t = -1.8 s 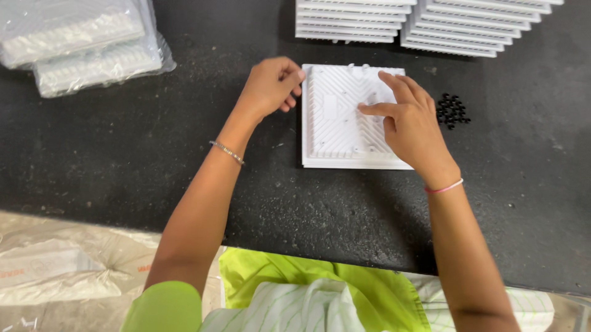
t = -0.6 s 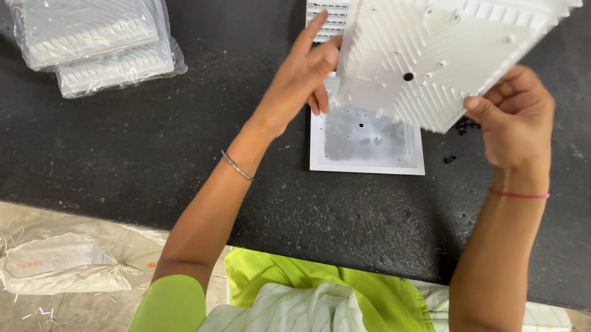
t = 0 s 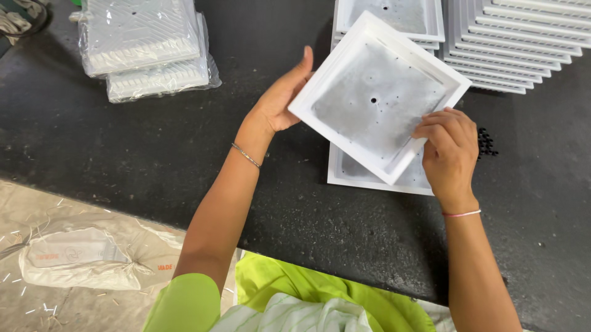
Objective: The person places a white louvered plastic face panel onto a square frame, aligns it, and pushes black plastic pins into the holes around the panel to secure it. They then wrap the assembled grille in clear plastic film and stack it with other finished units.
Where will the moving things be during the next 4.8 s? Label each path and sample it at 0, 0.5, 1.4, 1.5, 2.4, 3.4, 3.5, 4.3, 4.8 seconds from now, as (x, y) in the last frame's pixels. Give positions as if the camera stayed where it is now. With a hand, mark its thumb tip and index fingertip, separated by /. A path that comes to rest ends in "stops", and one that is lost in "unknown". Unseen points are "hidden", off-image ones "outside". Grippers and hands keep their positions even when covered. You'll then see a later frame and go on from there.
white square ribbed housing: (377, 99) (377, 78) (377, 71) (375, 72) (375, 66) (376, 69) (376, 69) (370, 45) outside
left hand: (303, 51)/(336, 77) (317, 60)/(335, 66) (295, 53)/(332, 58) (290, 52)/(330, 60) (286, 50)/(325, 54) (300, 50)/(331, 57) (298, 49)/(332, 56) (315, 49)/(321, 41) outside
right hand: (429, 133)/(418, 132) (447, 113)/(447, 94) (412, 142)/(419, 97) (411, 146)/(417, 98) (407, 153)/(420, 92) (413, 151)/(418, 97) (414, 150)/(419, 98) (473, 128)/(464, 96) (530, 123)/(526, 98)

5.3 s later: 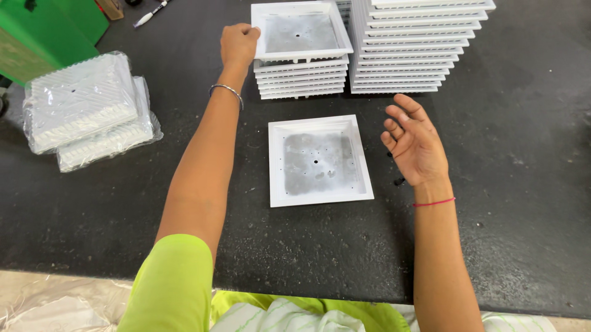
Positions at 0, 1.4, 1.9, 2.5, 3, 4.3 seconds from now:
white square ribbed housing: (318, 161) (312, 159) (306, 139) (309, 135) stops
left hand: (258, 29)/(256, 32) (248, 140)/(258, 142) (247, 141)/(246, 117) (245, 139)/(243, 113) (244, 139)/(243, 112) (251, 154)/(245, 111)
right hand: (404, 117)/(400, 98) (351, 153)/(343, 150) (350, 149)/(343, 134) (346, 146)/(342, 131) (344, 147)/(339, 133) (347, 142)/(343, 128)

